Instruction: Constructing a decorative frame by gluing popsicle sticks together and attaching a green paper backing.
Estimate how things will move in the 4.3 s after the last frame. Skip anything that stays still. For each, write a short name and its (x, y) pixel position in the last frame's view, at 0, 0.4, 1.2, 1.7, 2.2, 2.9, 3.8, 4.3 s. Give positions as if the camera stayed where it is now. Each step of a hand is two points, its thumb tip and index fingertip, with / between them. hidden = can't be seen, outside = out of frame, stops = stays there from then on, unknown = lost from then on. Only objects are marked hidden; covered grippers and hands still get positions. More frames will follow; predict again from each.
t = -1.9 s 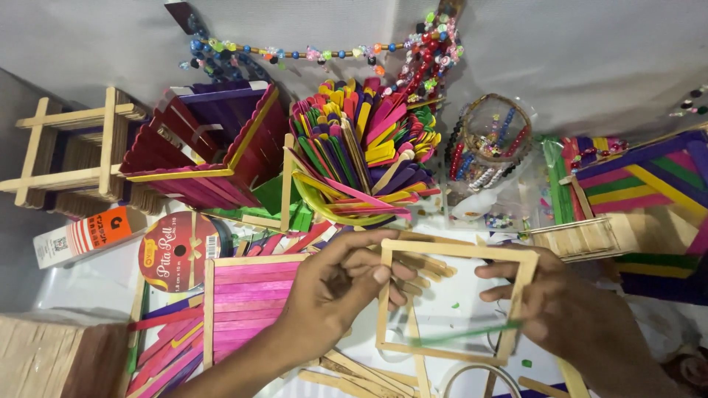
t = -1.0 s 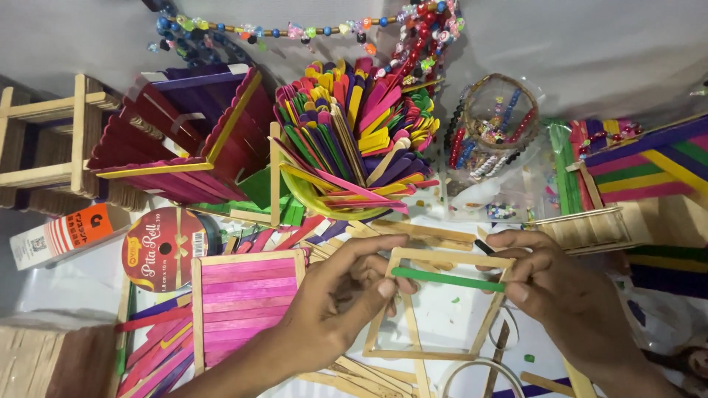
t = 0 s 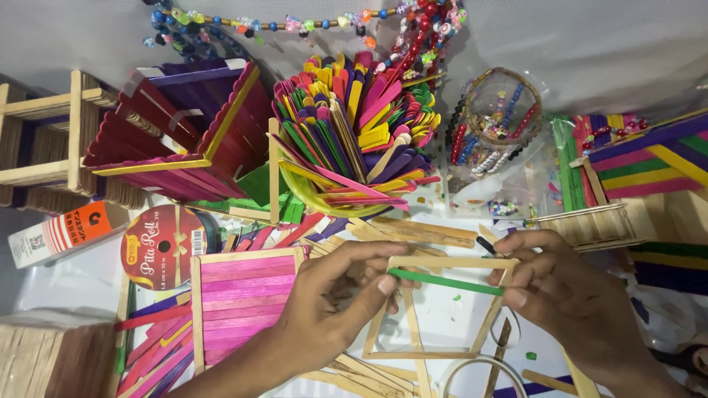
square wooden popsicle stick frame: (438, 308) (439, 312) (431, 317) (442, 314) (435, 318) (434, 321) (438, 327) (430, 346)
green popsicle stick: (446, 282) (449, 283) (447, 274) (453, 274) (450, 276) (448, 277) (446, 282) (431, 302)
left hand: (392, 283)/(404, 248) (395, 283)/(404, 255) (377, 267)/(384, 245) (379, 268)/(386, 249) (381, 271)/(386, 249) (381, 271)/(385, 250) (390, 283)/(390, 259) (418, 312)/(420, 277)
right hand: (511, 289)/(513, 288) (509, 288)/(516, 292) (508, 289)/(525, 268) (519, 292)/(533, 274) (509, 293)/(522, 284) (511, 291)/(521, 280) (517, 291)/(531, 282) (495, 302)/(489, 285)

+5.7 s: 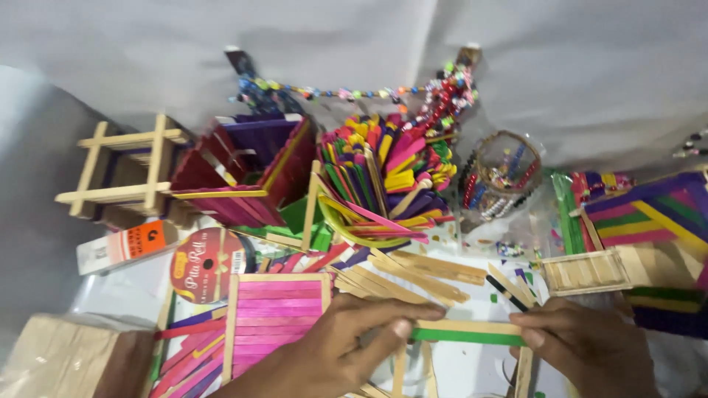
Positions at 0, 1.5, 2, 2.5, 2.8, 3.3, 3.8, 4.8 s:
square wooden popsicle stick frame: (460, 376) (437, 366) (444, 348) (454, 360) (460, 369) (451, 366) (446, 355) (448, 321)
green popsicle stick: (467, 337) (460, 343) (468, 313) (463, 317) (477, 331) (467, 325) (453, 307) (453, 286)
green popsicle stick: hidden hidden hidden (378, 204) (375, 204) (379, 193) (460, 154) (454, 305)
left hand: (408, 321)/(442, 311) (410, 323)/(417, 320) (416, 306)/(428, 314) (428, 333)/(440, 329) (428, 355)/(442, 343) (410, 351)/(440, 301) (400, 335)/(430, 282) (405, 303)/(417, 262)
right hand: (524, 331)/(513, 316) (383, 196)/(389, 184) (378, 210)/(382, 202) (387, 199)/(383, 184) (375, 213)/(370, 191) (398, 193)/(390, 169) (540, 162)/(548, 140) (516, 318)/(507, 307)

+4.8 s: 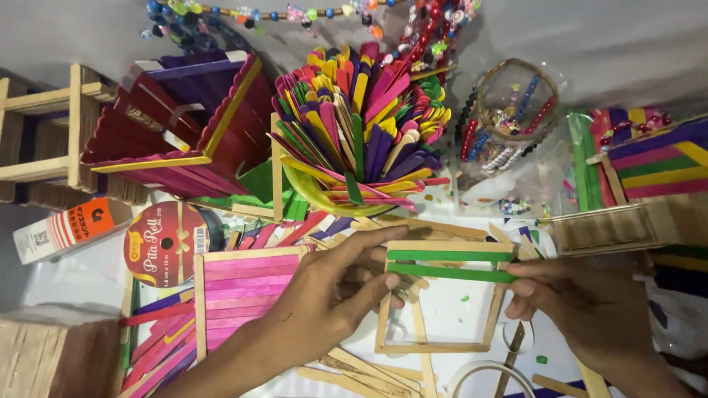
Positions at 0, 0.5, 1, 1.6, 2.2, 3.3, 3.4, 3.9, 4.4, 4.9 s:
square wooden popsicle stick frame: (444, 297) (440, 301) (438, 305) (441, 305) (438, 304) (442, 304) (442, 305) (448, 315) (447, 327) (444, 332)
green popsicle stick: (449, 256) (446, 260) (441, 257) (449, 261) (448, 261) (450, 268) (451, 268) (458, 278) (454, 288) (456, 288)
green popsicle stick: (451, 273) (446, 275) (445, 276) (446, 276) (445, 276) (450, 277) (451, 278) (458, 288) (454, 298) (455, 299)
left hand: (393, 279)/(407, 230) (393, 279)/(405, 236) (396, 284)/(408, 237) (395, 284)/(408, 234) (396, 280)/(410, 240) (393, 281)/(402, 243) (393, 282)/(402, 244) (398, 291)/(409, 256) (402, 292)/(414, 263) (396, 285)/(402, 237)
right hand: (521, 281)/(512, 269) (516, 292)/(508, 270) (501, 285)/(500, 269) (500, 292)/(500, 272) (502, 292)/(502, 271) (517, 288)/(529, 281) (517, 286)/(528, 287) (528, 294)/(544, 264) (523, 299)/(523, 278) (524, 300)/(527, 282)

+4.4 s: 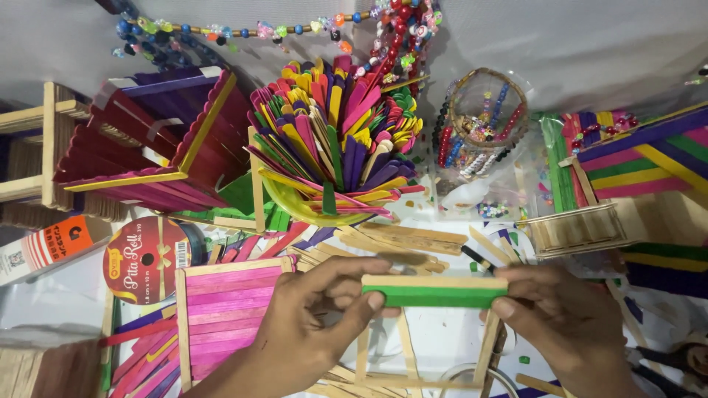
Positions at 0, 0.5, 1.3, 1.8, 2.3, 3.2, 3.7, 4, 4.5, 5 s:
square wooden popsicle stick frame: (428, 332) (425, 336) (420, 354) (412, 347) (421, 333) (454, 357) (482, 320) (489, 322) (485, 321) (485, 317)
green popsicle stick: (435, 292) (436, 292) (427, 312) (418, 305) (431, 290) (471, 297) (487, 266) (492, 266) (489, 269) (486, 267)
green popsicle stick: (435, 302) (435, 303) (426, 323) (416, 315) (428, 301) (467, 310) (488, 278) (493, 278) (489, 280) (486, 279)
green popsicle stick: (329, 198) (329, 198) (329, 198) (350, 213) (386, 238) (470, 345) (467, 300) (470, 291) (482, 295) (488, 293)
left hand: (381, 299)/(392, 269) (374, 292)/(380, 244) (357, 338)/(361, 267) (336, 189)/(337, 181) (388, 302)/(396, 276) (424, 316)/(449, 272) (427, 290)/(443, 250) (429, 291)/(455, 254) (432, 306)/(453, 256) (422, 300)/(442, 252)
right hand: (503, 300)/(502, 279) (504, 301)/(506, 283) (489, 312)/(483, 295) (477, 311)/(469, 298) (491, 298)/(480, 283) (545, 308)/(516, 322) (549, 288)/(546, 300) (554, 281)/(545, 287) (544, 283)/(549, 296) (565, 291)/(568, 299)

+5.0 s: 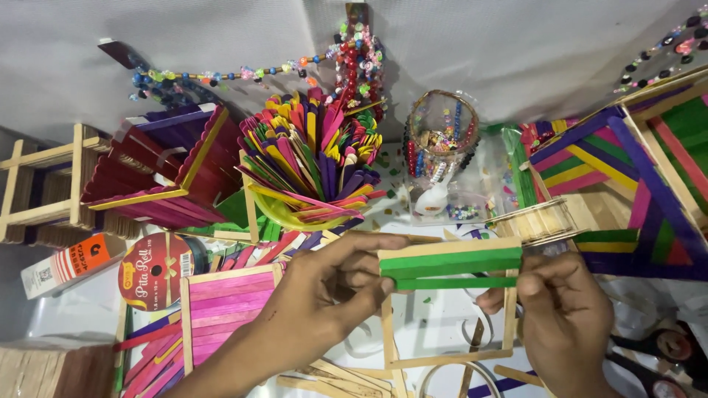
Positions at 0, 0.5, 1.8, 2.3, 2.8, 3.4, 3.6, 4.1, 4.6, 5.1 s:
square wooden popsicle stick frame: (450, 303) (445, 300) (441, 296) (444, 298) (444, 299) (443, 299) (444, 300) (443, 298) (439, 300) (435, 309)
green popsicle stick: (449, 259) (444, 253) (438, 251) (438, 251) (439, 254) (439, 256) (439, 257) (437, 256) (436, 259) (432, 265)
green popsicle stick: (450, 269) (445, 263) (439, 261) (439, 261) (440, 264) (440, 266) (440, 266) (438, 265) (437, 267) (434, 273)
green popsicle stick: (456, 283) (450, 273) (447, 274) (447, 275) (447, 274) (445, 276) (445, 276) (443, 275) (442, 277) (437, 283)
left hand: (389, 286)/(404, 244) (384, 280)/(399, 240) (377, 282)/(396, 244) (380, 283)/(396, 245) (382, 286)/(398, 249) (384, 289)/(401, 251) (381, 290)/(398, 254) (383, 289)/(397, 255) (383, 288)/(395, 258) (378, 298)/(392, 269)
right hand: (525, 278)/(530, 286) (516, 285)/(523, 276) (506, 277)/(514, 267) (510, 280)/(515, 266) (510, 278)/(516, 265) (507, 276)/(513, 266) (507, 276)/(513, 263) (509, 277)/(510, 264) (503, 280)/(509, 264) (500, 281)/(483, 292)

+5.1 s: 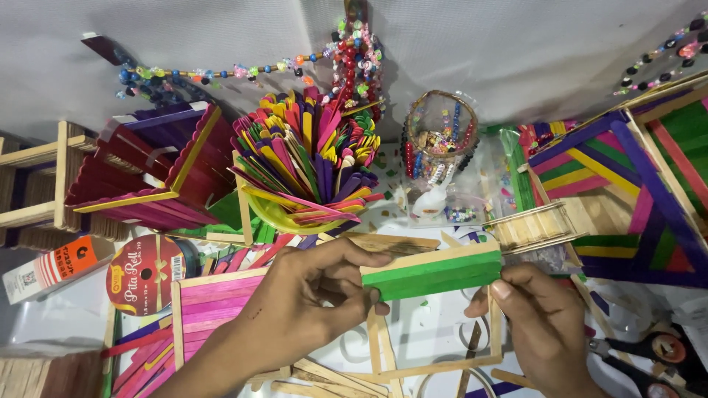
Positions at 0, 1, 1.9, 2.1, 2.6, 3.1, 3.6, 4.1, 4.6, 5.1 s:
square wooden popsicle stick frame: (434, 313) (435, 370) (437, 369) (436, 374) (422, 363) (395, 352) (390, 350) (390, 351) (389, 353) (391, 348)
green popsicle stick: (431, 268) (410, 328) (424, 325) (422, 340) (421, 325) (405, 319) (401, 318) (401, 320) (400, 322) (405, 312)
green popsicle stick: (433, 276) (417, 334) (427, 334) (427, 349) (421, 335) (403, 329) (398, 327) (399, 329) (398, 331) (402, 322)
green popsicle stick: (436, 286) (423, 342) (432, 344) (431, 358) (421, 345) (400, 339) (396, 337) (396, 339) (395, 341) (399, 332)
left hand: (377, 303)/(390, 273) (409, 350)/(432, 294) (403, 355)/(430, 300) (401, 369)/(433, 300) (369, 366)/(403, 286) (343, 333)/(374, 261) (229, 165)/(235, 128) (235, 143)/(227, 135) (239, 159)/(234, 161) (180, 145)/(169, 135)
right hand: (499, 284)/(482, 294) (455, 325)/(456, 348) (471, 317)/(463, 344) (462, 328)/(465, 340) (479, 304)/(481, 320) (462, 319)/(455, 285) (454, 322)/(441, 313) (453, 321)/(441, 312) (453, 323)/(442, 311) (456, 311)/(447, 304)

